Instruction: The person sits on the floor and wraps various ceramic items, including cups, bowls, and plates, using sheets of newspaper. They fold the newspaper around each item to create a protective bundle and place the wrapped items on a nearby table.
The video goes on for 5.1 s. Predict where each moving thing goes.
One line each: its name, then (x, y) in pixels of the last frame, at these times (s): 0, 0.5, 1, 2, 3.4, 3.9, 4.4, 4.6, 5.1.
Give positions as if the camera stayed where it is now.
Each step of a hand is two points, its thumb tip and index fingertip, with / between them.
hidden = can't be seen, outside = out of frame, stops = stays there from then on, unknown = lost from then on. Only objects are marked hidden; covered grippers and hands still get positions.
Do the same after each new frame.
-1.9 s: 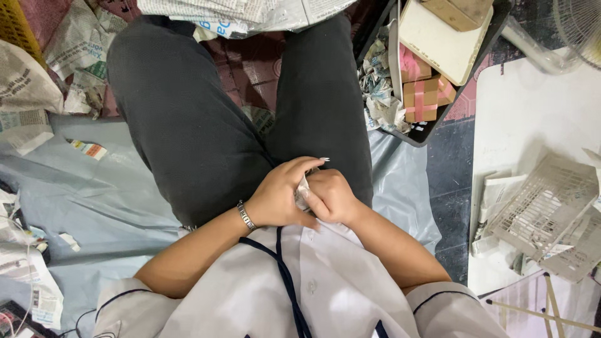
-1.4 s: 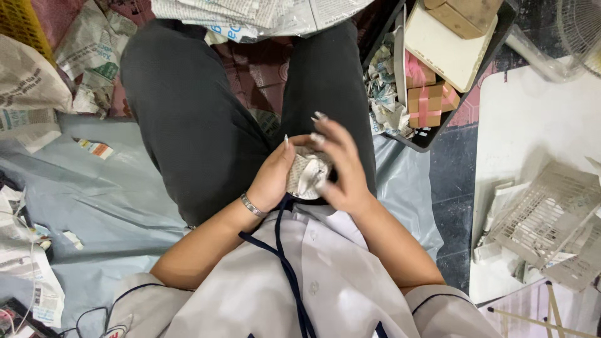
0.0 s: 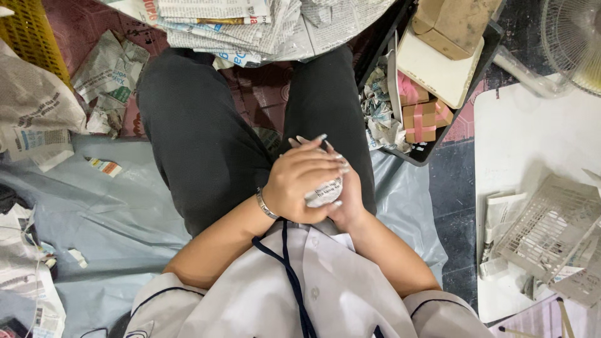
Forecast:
newspaper-wrapped cup: (324, 188) (328, 208) (321, 169) (468, 35) outside outside outside outside outside
left hand: (335, 200)/(340, 172) (337, 220)/(348, 201) (347, 204)/(350, 179) (278, 129)/(287, 117) unknown
right hand: (335, 150)/(313, 147) (345, 165)/(314, 149) (340, 153)/(321, 148) (532, 5)/outside outside outside outside outside outside

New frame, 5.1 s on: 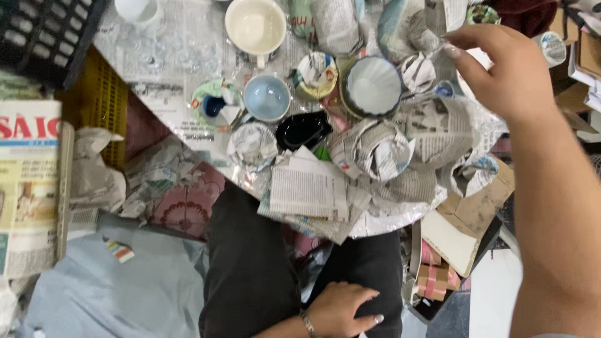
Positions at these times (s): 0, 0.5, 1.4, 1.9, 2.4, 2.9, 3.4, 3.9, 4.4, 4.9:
newspaper sheet with blue headline: (309, 190) (308, 181) (304, 169) (336, 244) (333, 299) (335, 307) (333, 299) (354, 317) (357, 314) (331, 291)
left hand: (377, 322)/(374, 297) (350, 273)/(349, 266) (346, 272)/(345, 265) (318, 283)/(325, 263) (340, 315)/(331, 301) (340, 326)/(328, 326) (293, 293)/(316, 297) outside outside (305, 305)/(289, 287)
right hand: (449, 58)/(454, 45) (322, 220)/(325, 195) (322, 207)/(324, 193) (371, 254)/(368, 250) outside/(335, 311) outside/(359, 325) (383, 309)/(371, 301) (393, 299)/(382, 295) (387, 297)/(376, 297) (367, 311)/(369, 300)

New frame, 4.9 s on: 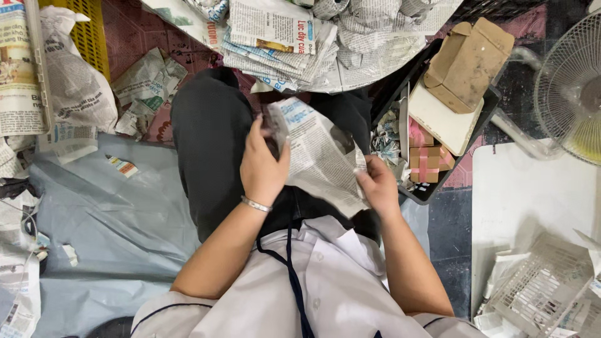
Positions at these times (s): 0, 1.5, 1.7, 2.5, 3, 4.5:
newspaper sheet with blue headline: (317, 156) (327, 156) (326, 156) (321, 153) (318, 151) (346, 168)
white ceramic cup: hidden outside outside outside (348, 138) (367, 175)
left hand: (284, 141)/(268, 126) (387, 165)/(390, 144) unknown
right hand: (354, 170)/(357, 165) outside outside outside (365, 145)/(368, 140) (373, 190)/(373, 186)

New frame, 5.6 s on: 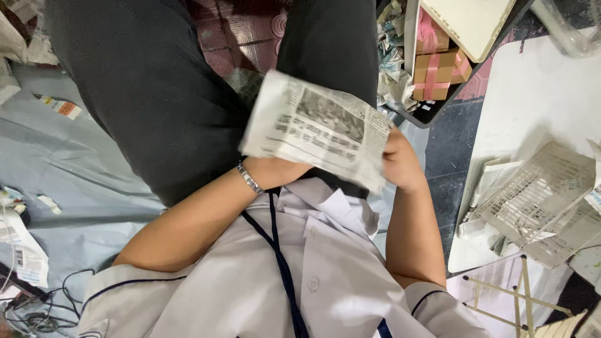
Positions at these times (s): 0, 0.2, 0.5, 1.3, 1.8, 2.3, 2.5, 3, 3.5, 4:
newspaper sheet with blue headline: (317, 130) (317, 133) (337, 98) (318, 110) (348, 107) (344, 133) (342, 145) (333, 156) (334, 151) (353, 148)
left hand: (319, 152)/(329, 131) (319, 136)/(325, 112) (326, 111)/(323, 100) (320, 134)/(325, 96) (330, 157)/(348, 132) (330, 184)/(329, 160) (328, 188)/(320, 167) (352, 127)/(345, 99) (342, 105)/(330, 90) (350, 161)/(367, 140)
right hand: (354, 158)/(352, 145) (375, 150)/(372, 132) (324, 195)/(324, 182) (328, 181)/(329, 138) (348, 171)/(348, 131) (335, 194)/(354, 154) (337, 198)/(352, 159) (340, 192)/(351, 157) (351, 183)/(359, 142) (362, 170)/(374, 139)

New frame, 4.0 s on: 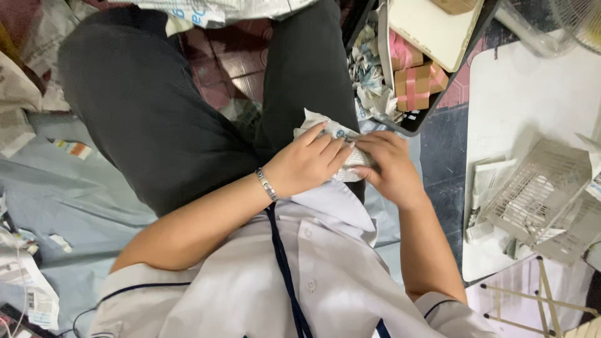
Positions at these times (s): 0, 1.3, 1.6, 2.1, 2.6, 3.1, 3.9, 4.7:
newspaper sheet with blue headline: (340, 150) (336, 175) (303, 178) (277, 193) (277, 197) (298, 235) (283, 194) (293, 192)
left hand: (337, 162)/(351, 141) (326, 152)/(338, 127) (309, 188)/(301, 138) (295, 226)/(288, 158) (292, 240)/(303, 187) (287, 267)/(309, 225) (299, 220)/(284, 162) (305, 213)/(288, 159)
right hand: (352, 171)/(359, 140) (339, 158)/(339, 118) (381, 175)/(353, 132) (302, 242)/(309, 217) (310, 234)/(304, 218) (309, 242)/(279, 235) (279, 241)/(290, 205) (286, 235)/(293, 206)

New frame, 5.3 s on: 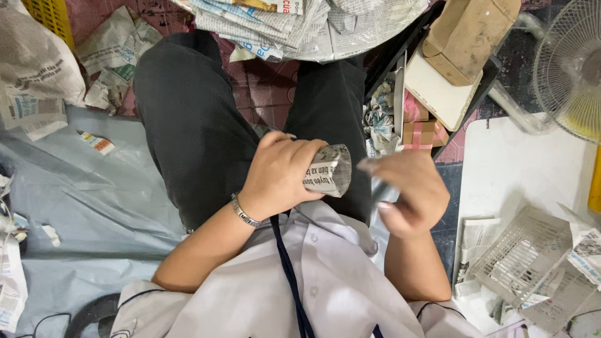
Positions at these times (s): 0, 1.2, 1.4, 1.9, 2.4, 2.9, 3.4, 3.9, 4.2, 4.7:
newspaper sheet with blue headline: (326, 170) (339, 164) (343, 160) (346, 167) (342, 167) (339, 166) (333, 170) (327, 181) (329, 182) (330, 186)
left hand: (329, 187)/(328, 147) (314, 204)/(308, 166) (336, 211)/(325, 154) (344, 184)/(351, 160) (336, 164)/(339, 138) (329, 154)/(330, 138) (332, 157)/(341, 140) (304, 135)/(316, 122) (321, 150)/(330, 131) (316, 149)/(331, 131)
right hand: (361, 199)/(370, 161) (325, 187)/(333, 159) (328, 187)/(338, 158) (344, 194)/(345, 160) (353, 167)/(351, 146) (333, 173)/(338, 152) (331, 181)/(332, 156) (327, 183)/(318, 169) (319, 187)/(317, 173) (321, 191)/(316, 179)

